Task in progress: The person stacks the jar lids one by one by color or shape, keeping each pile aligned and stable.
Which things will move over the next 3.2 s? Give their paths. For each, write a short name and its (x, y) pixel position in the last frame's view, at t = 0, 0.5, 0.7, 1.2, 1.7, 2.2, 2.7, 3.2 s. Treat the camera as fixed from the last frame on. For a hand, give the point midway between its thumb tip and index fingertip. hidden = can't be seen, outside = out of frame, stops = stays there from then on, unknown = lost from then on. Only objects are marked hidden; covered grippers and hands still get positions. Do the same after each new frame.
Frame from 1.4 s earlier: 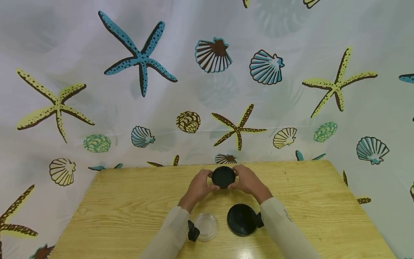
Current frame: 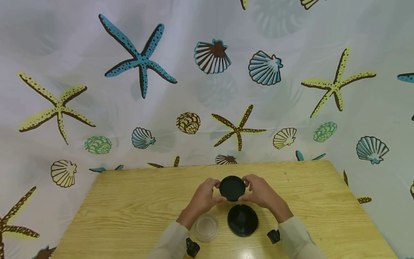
small black jar lid: (232, 188) (235, 194) (236, 197) (241, 204) (242, 211) (243, 216) stops
left hand: (212, 184) (214, 190) (215, 192) (219, 199) (221, 205) (222, 209) stops
right hand: (226, 184) (229, 189) (230, 191) (234, 199) (235, 205) (236, 208) (236, 211) (236, 212)

